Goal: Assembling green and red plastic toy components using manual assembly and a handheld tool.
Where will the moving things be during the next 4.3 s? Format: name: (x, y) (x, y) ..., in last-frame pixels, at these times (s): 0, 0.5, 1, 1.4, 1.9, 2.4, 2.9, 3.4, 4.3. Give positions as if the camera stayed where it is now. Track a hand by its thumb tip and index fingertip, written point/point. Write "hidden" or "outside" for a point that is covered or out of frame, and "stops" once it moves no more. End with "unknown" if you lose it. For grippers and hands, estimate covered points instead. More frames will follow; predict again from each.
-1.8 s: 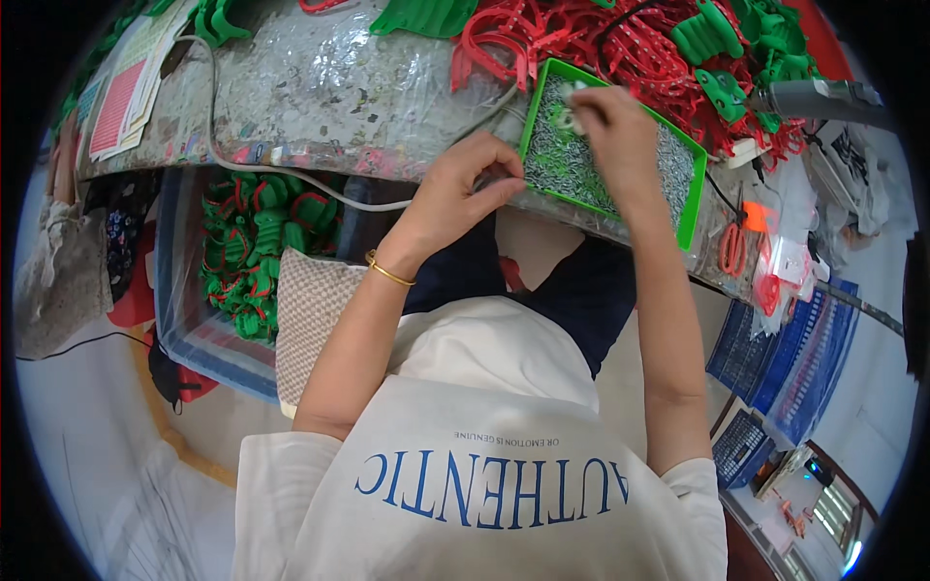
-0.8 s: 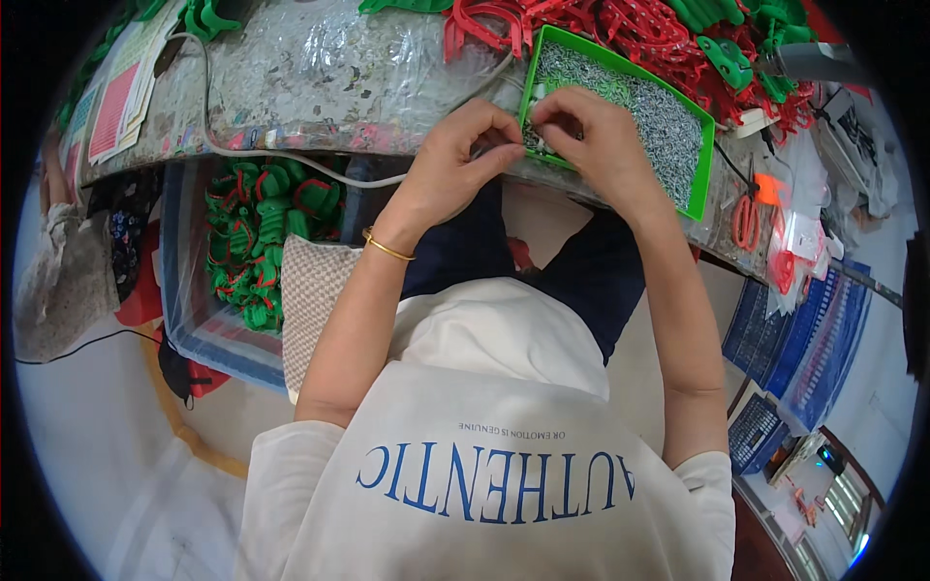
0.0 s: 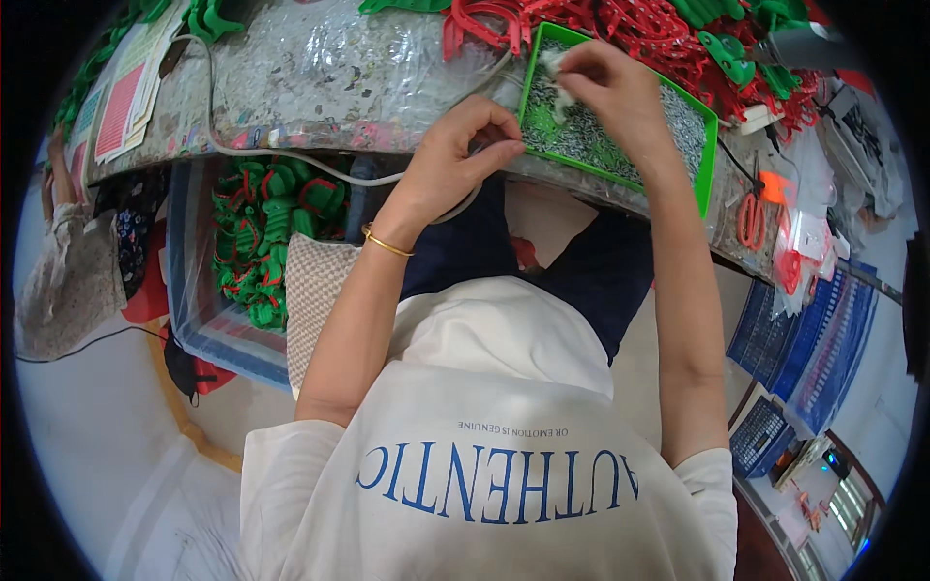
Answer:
white cloth wad: (559, 87) (536, 126) (537, 109) (553, 108) (657, 119) (687, 117) (733, 162) stops
green tray of screws: (618, 116) (614, 118) (612, 117) (613, 117) (611, 118) (621, 120) (619, 124) (618, 128) (556, 135)
left hand: (520, 154)/(517, 141) (515, 151)/(510, 139) (516, 152)/(513, 138) (516, 152)/(511, 139) (505, 152)/(502, 142) (509, 153)/(506, 143) (502, 143)/(497, 125) (518, 130)/(511, 92) (272, 16)/outside
right hand: (569, 79)/(569, 69) (546, 129)/(544, 118) (542, 120)/(538, 106) (565, 130)/(562, 120) (671, 125)/(656, 101) (691, 126)/(681, 104) (744, 180)/(750, 169) (696, 188)/(692, 178) (670, 195)/(661, 177)

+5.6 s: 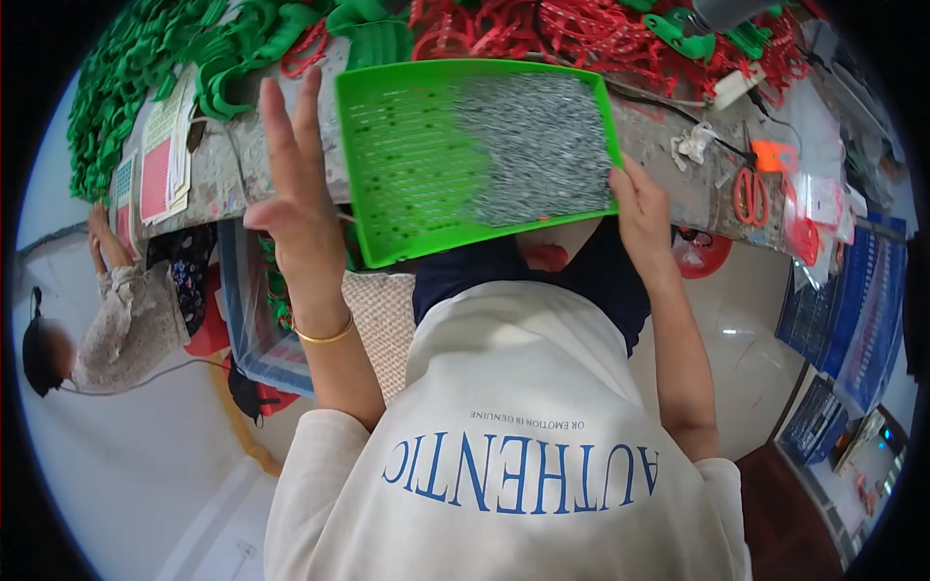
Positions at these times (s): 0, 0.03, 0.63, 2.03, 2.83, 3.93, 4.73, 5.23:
green tray of screws: (480, 155) (489, 150) (522, 147) (576, 131) (566, 126) stops
green plastic toy jaw: (378, 44) (378, 44) (378, 44) (378, 44) (384, 127) (474, 252) (450, 212) (478, 195)
red U-shaped toy teeth: hidden hidden hidden hidden hidden hidden (396, 16) (481, 160)
left hand: (238, 223)/(276, 79) (242, 226)/(272, 81) (330, 227)/(365, 80) (372, 68)/(348, 40) (350, 131)/(346, 119) (417, 243)/(481, 216) (394, 220)/(457, 180) (419, 208)/(472, 160)
right hand: (598, 171)/(591, 154) (597, 172)/(589, 155) (631, 203)/(624, 184) (682, 169)/(691, 169) (606, 195)/(606, 188) (449, 26)/(453, 9) (421, 29)/(429, 11) (515, 165)/(516, 145)

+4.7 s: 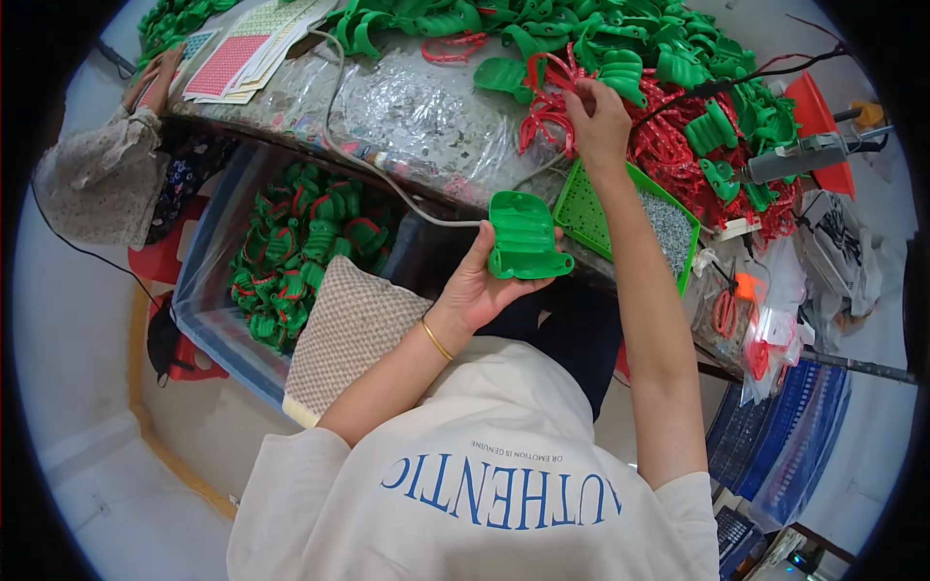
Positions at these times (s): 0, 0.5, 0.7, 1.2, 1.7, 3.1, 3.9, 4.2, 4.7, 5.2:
green plastic toy jaw: (525, 237) (568, 229) (591, 236) (600, 238) (600, 246) (585, 290) (577, 295) (579, 286) (584, 287) (573, 290)
red U-shaped toy teeth: (552, 73) (572, 207) (595, 225) (620, 232) (614, 239) (593, 264) (585, 269) (586, 262) (591, 264) (579, 267)
gray electric screwdriver: (796, 158) (796, 158) (796, 158) (796, 158) (796, 158) (785, 158) (789, 215) (782, 207) (713, 199) (691, 210)
left hand: (483, 219)/(537, 216) (531, 213)/(565, 204) (569, 222)/(586, 205) (583, 230)/(592, 204) (598, 246)/(592, 202) (567, 263)/(605, 283) (560, 266)/(598, 287) (562, 261)/(599, 276) (568, 267)/(602, 279) (549, 261)/(595, 285)
right hand: (564, 93)/(575, 84) (599, 221)/(601, 208) (623, 229)/(623, 219) (632, 237)/(627, 229) (626, 242)/(623, 234) (774, 124)/(773, 118) (809, 257)/(776, 160) (763, 181)/(758, 159) (674, 169)/(678, 167) (654, 181)/(656, 179)

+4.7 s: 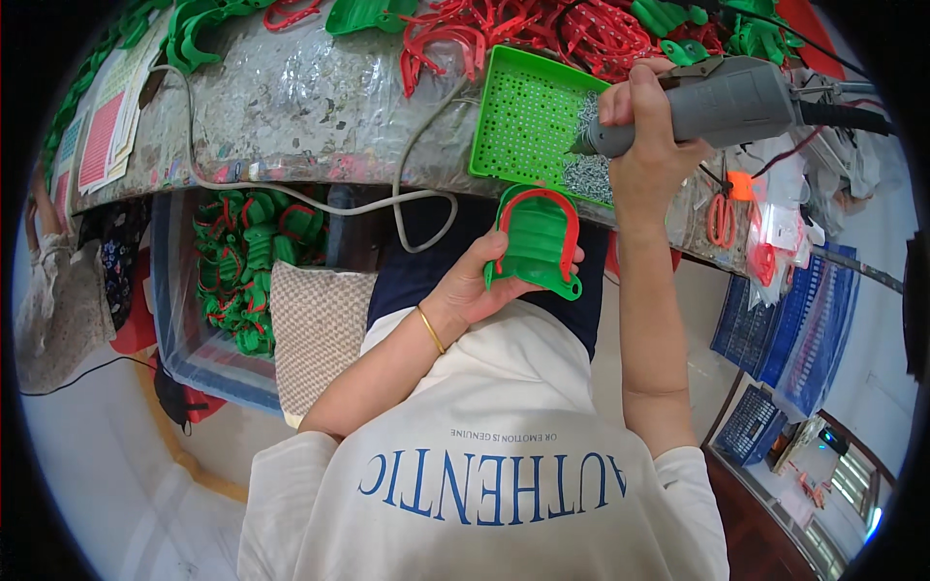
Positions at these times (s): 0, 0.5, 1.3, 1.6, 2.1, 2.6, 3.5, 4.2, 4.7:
green plastic toy jaw: (535, 241) (523, 245) (522, 243) (521, 240) (523, 242) (526, 248) (516, 244) stops
red U-shaped toy teeth: (538, 211) (525, 213) (525, 210) (523, 208) (525, 210) (527, 213) (519, 209) stops
gray electric screwdriver: (697, 109) (658, 121) (651, 124) (672, 156) (651, 170) (644, 186) (641, 136) (628, 142) (652, 285)
left hand: (504, 229)/(560, 219) (481, 222)/(553, 226) (485, 219)/(552, 224) (482, 218)/(551, 221) (488, 218)/(553, 221) (489, 228)/(557, 227) (477, 219)/(543, 222) (482, 217)/(543, 221) (474, 215)/(537, 214)
right hand: (630, 69)/(635, 64) (603, 87)/(605, 82) (609, 89)/(612, 83) (660, 105)/(652, 92) (629, 119)/(625, 100) (647, 135)/(631, 131) (602, 96)/(605, 87) (639, 114)/(641, 98) (667, 202)/(648, 173)

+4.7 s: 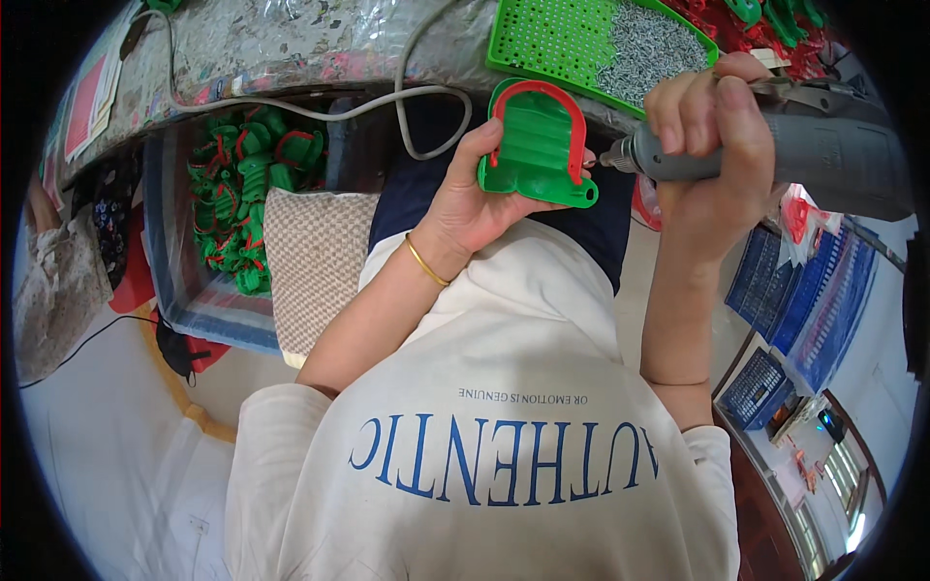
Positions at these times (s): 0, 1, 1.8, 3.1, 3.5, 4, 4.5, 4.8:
green plastic toy jaw: (536, 144) (536, 159) (536, 150) (543, 159) (539, 162) (554, 177) (291, 185) hidden
red U-shaped toy teeth: (539, 105) (539, 121) (539, 112) (532, 105) (526, 104) (540, 123) (276, 154) hidden
gray electric screwdriver: (773, 153) (882, 195) (707, 24) (684, 125) (630, 133) (339, 330) hidden hidden
left hand: (492, 111)/(565, 119) (497, 123)/(560, 131) (486, 111)/(564, 124) (493, 104)/(562, 110) (492, 108)/(559, 111) (514, 119)/(570, 125) (231, 190)/(300, 138) (223, 162)/(240, 150)
right hand: (738, 95)/(715, 58) (780, 134)/(762, 78) outside (629, 44)/(614, 10) (624, 57)/(601, 18) (638, 137)/(564, 72) unknown

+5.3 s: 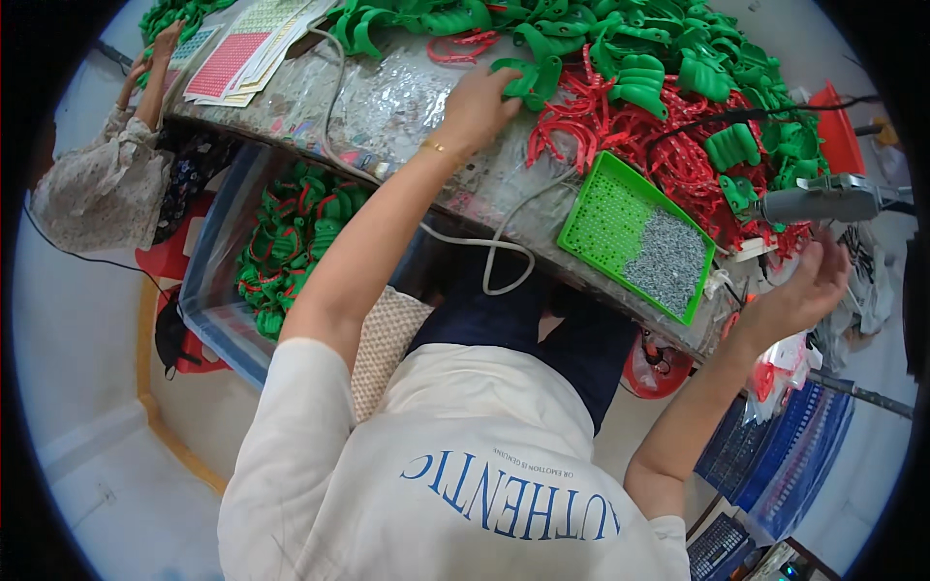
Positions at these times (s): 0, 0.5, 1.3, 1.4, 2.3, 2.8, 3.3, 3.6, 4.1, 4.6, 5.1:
green plastic toy jaw: (527, 80) (471, 93) (494, 171) (496, 167) (577, 199) (593, 242) (588, 231) (586, 237) (581, 243) (579, 252) (575, 254)
red U-shaped toy teeth: hidden (559, 128) (544, 79) (538, 78) (588, 154) (586, 192) (598, 195) (582, 210) (592, 222) (592, 233) (579, 232)
left hand: (513, 102)/(513, 81) (447, 116)/(452, 104) (473, 163)/(465, 151) (478, 162)/(469, 148) (558, 187)/(581, 188) (589, 222)/(616, 226) (549, 205)/(587, 205) (572, 230)/(580, 196) (562, 253)/(568, 200) (573, 266)/(566, 197) (572, 271)/(563, 203)
right hand: (808, 233)/(827, 229) (558, 144)/(569, 136) (550, 128)/(554, 118) (545, 129)/(549, 120) (593, 222)/(597, 207) (625, 204)/(620, 186) (624, 220)/(623, 200) (607, 230)/(608, 215) (608, 234)/(607, 227) (608, 241)/(607, 235) (601, 242)/(603, 240)

